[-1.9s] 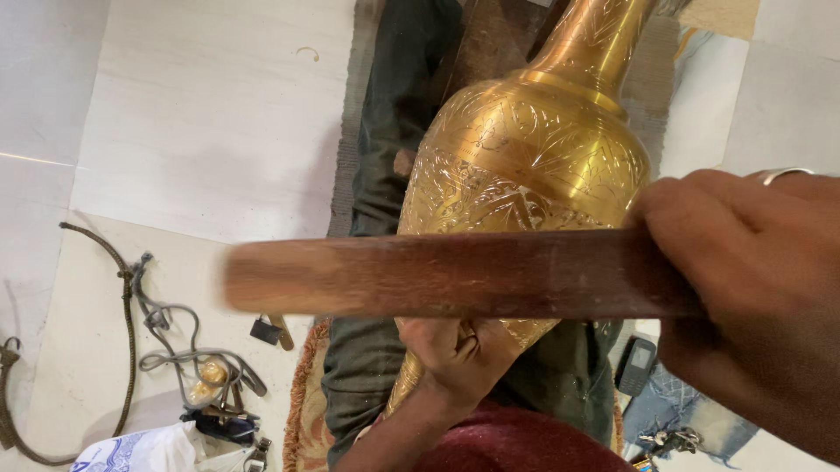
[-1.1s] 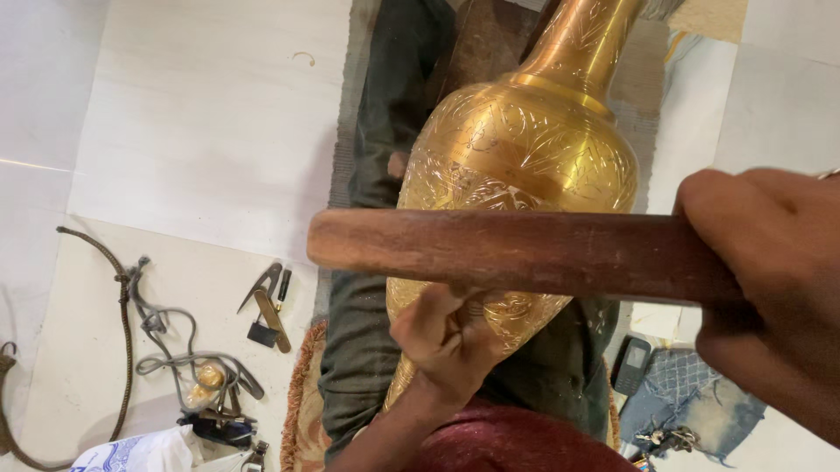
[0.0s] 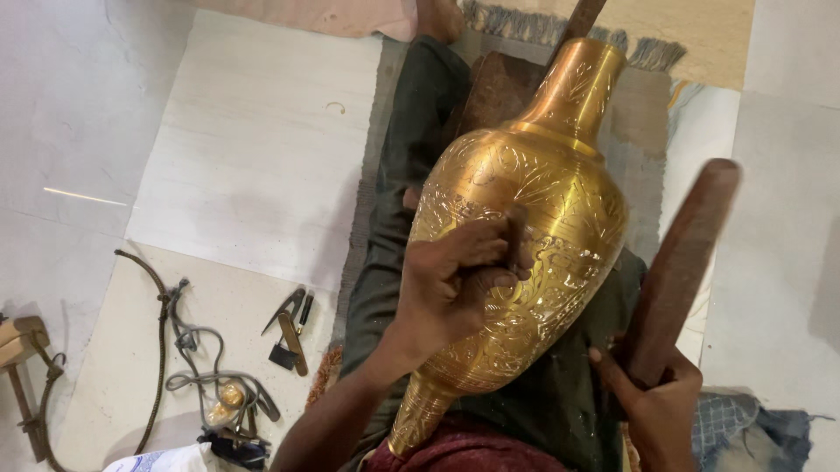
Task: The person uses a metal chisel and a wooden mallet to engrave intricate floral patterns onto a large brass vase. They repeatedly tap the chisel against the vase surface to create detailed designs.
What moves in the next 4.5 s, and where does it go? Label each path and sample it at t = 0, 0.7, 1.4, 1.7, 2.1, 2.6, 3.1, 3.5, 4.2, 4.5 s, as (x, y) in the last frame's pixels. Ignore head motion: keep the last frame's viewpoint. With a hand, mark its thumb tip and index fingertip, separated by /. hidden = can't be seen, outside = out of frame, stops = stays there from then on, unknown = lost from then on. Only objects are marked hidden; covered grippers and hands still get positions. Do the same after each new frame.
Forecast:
wooden mallet stick: (676, 275) (737, 173) (580, 237) (602, 212) (673, 195) (506, 221) (502, 252) (531, 171) (629, 291) (679, 350)
metal chisel: (516, 239) (546, 264) (530, 269) (530, 247) (461, 244) (480, 274) (502, 269) (520, 266) (564, 292) (568, 320)
left hand: (512, 259)/(522, 248) (486, 274)/(533, 249) (484, 290)/(531, 251) (500, 253)/(538, 232) (491, 275)/(468, 233) (486, 285)/(489, 255) (481, 283)/(498, 264) (488, 313)/(509, 251) (492, 293)/(564, 266) (486, 290)/(570, 300)
right hand: (597, 358)/(615, 347) (667, 320)/(683, 303) (646, 321)/(655, 296) (648, 308)/(665, 289) (606, 308)/(624, 298) (625, 312)/(617, 248) (677, 312)/(670, 283) (648, 301)/(649, 259) (580, 376)/(595, 359) (589, 407)/(608, 398)

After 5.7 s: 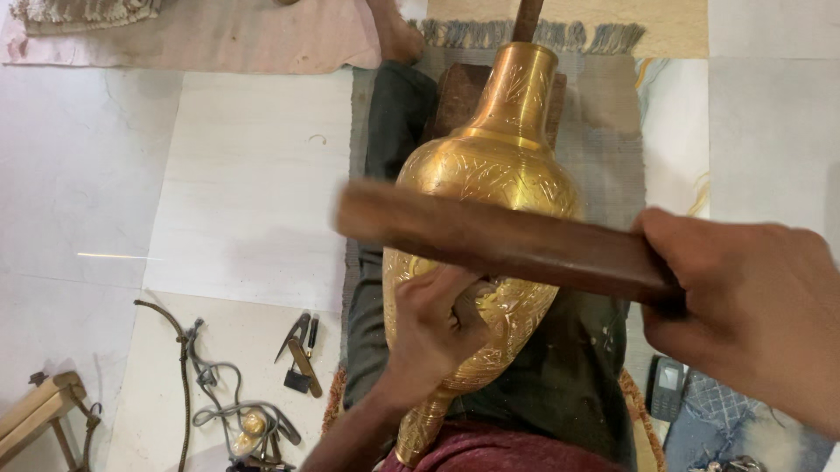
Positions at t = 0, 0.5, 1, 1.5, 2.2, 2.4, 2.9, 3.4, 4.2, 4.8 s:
wooden mallet stick: (505, 244) (619, 332) (454, 221) (449, 229) (473, 220) (481, 218) (600, 228) (619, 330) (493, 233) (632, 333)
metal chisel: hidden (446, 246) hidden hidden (484, 263) (488, 262) (529, 253) (549, 297) (555, 303) (560, 307)
left hand: (481, 317)/(492, 271) (477, 264)/(452, 229) (458, 267)/(441, 233) (456, 281)/(457, 230) (464, 280)/(485, 254) (462, 280)/(488, 250) (471, 270)/(511, 253) (490, 277)/(567, 289) (459, 275)/(463, 261) (493, 290)/(567, 299)
right hand: (652, 316)/(657, 279) (564, 385)/(581, 370) (603, 286)/(589, 241) (610, 238)/(615, 209) (653, 264)/(649, 228) (652, 272)/(653, 242) (548, 324)/(558, 310) (607, 368)/(621, 357) (645, 259)/(642, 235) (614, 360)/(626, 360)

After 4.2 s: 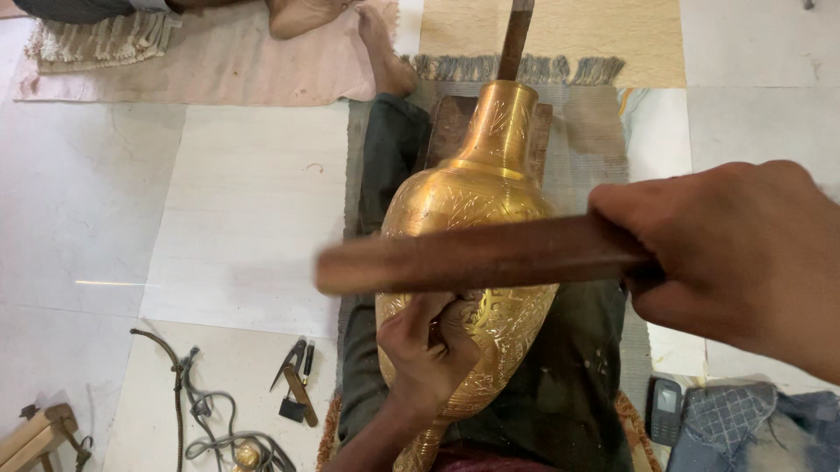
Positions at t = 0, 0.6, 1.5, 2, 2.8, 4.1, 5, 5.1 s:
wooden mallet stick: (486, 257) (629, 354) (634, 340) (646, 400) (637, 466) (602, 428) (666, 283) (722, 242)
metal chisel: (549, 326) (554, 330) (564, 309) (549, 365) (543, 379) (539, 355) (520, 264) (506, 258)
left hand: (453, 300)/(457, 286) (488, 314)/(560, 321) (502, 308)/(578, 299) (513, 327)/(561, 361) (501, 339)/(542, 364) (500, 327)/(537, 348) (465, 286)/(503, 252) (475, 276)/(496, 251)
right hand: (635, 281)/(630, 258) (613, 382)/(625, 382) (548, 382)/(563, 377) (554, 400)/(588, 391) (579, 399)/(595, 389) (577, 381)/(585, 382) (724, 370)/(724, 345) (714, 331)/(740, 329)

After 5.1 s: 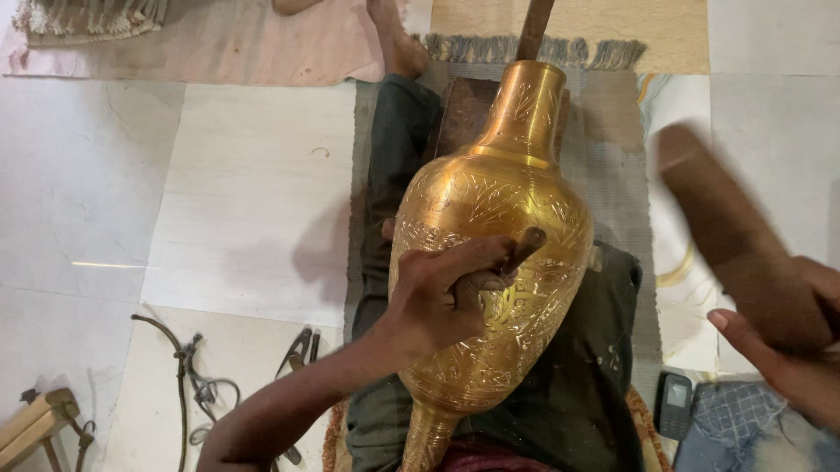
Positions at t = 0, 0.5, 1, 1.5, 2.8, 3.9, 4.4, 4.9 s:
wooden mallet stick: (735, 236) (695, 282) (674, 422) (645, 376) (650, 442) (684, 307) (692, 257) (648, 398)
metal chisel: (521, 250) (562, 275) (602, 306) (573, 351) (560, 358) (560, 279) (533, 244) (595, 319)
left hand: (488, 269)/(512, 244) (494, 290)/(554, 261) (536, 299)/(605, 298) (535, 316)/(577, 346) (521, 323)/(562, 348) (503, 274)/(565, 267) (489, 256)/(516, 230) (548, 288)/(597, 308)
right hand: (722, 326)/(749, 324) (707, 359)/(713, 340) (586, 403)/(598, 397) (586, 382)/(600, 376) (622, 363)/(629, 383) (671, 378)/(679, 365) (722, 292)/(725, 294) (617, 384)/(633, 378)

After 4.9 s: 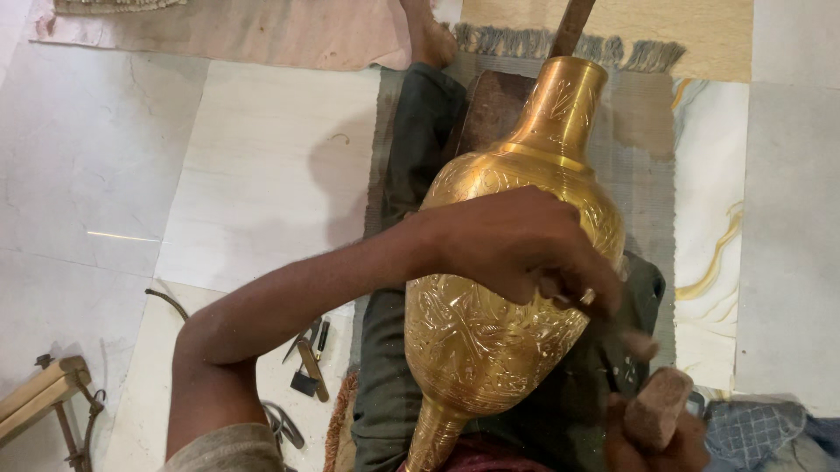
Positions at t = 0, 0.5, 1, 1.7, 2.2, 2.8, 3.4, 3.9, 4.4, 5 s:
wooden mallet stick: (656, 410) (660, 368) (684, 445) (709, 445) (734, 427) (821, 324) (771, 196) (808, 391) (674, 367) (755, 433)
metal chisel: (614, 328) (602, 339) (595, 362) (593, 354) (596, 340) (588, 256) (565, 230) (611, 301) (612, 320) (607, 340)
left hand: (566, 292)/(617, 316) (558, 305)/(608, 326) (552, 328)/(590, 347) (550, 315)/(581, 340) (552, 305)/(596, 326) (513, 262)/(577, 238) (516, 245)/(549, 218) (544, 274)/(602, 286) (559, 296)/(612, 310) (563, 309)/(599, 328)
right hand: (625, 394)/(641, 389) (586, 397)/(600, 389) (644, 374)/(647, 398) (645, 378)/(656, 391) (641, 374)/(650, 393) (739, 342)/(755, 339) (756, 270)/(761, 275) (733, 367)/(738, 374) (615, 404)/(626, 402) (687, 369)/(693, 368)

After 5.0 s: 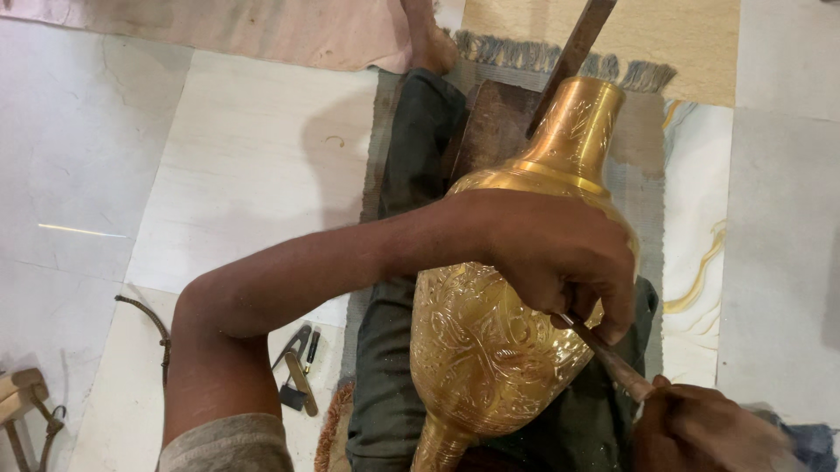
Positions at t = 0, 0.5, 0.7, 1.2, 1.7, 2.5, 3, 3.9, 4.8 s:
wooden mallet stick: (728, 439) (712, 442) (751, 440) (744, 424) (793, 310) (792, 367) (645, 386) (715, 429) (704, 398)
metal chisel: (609, 358) (610, 352) (607, 349) (609, 319) (598, 261) (605, 294) (621, 324) (621, 356) (616, 332)
left hand: (565, 325)/(602, 346) (564, 317)/(610, 334) (557, 303)/(607, 328) (537, 285)/(605, 299) (517, 274)/(578, 249) (528, 284)/(592, 275) (570, 301)/(626, 317) (566, 310)/(605, 339) (560, 304)/(615, 319)
right hand: (667, 377)/(671, 376) (680, 372)/(680, 381) (674, 375)/(677, 386) (689, 367)/(697, 381) (720, 322)/(729, 319) (728, 339)/(744, 340) (594, 412)/(609, 406) (707, 393)/(700, 403) (692, 384)/(694, 397)

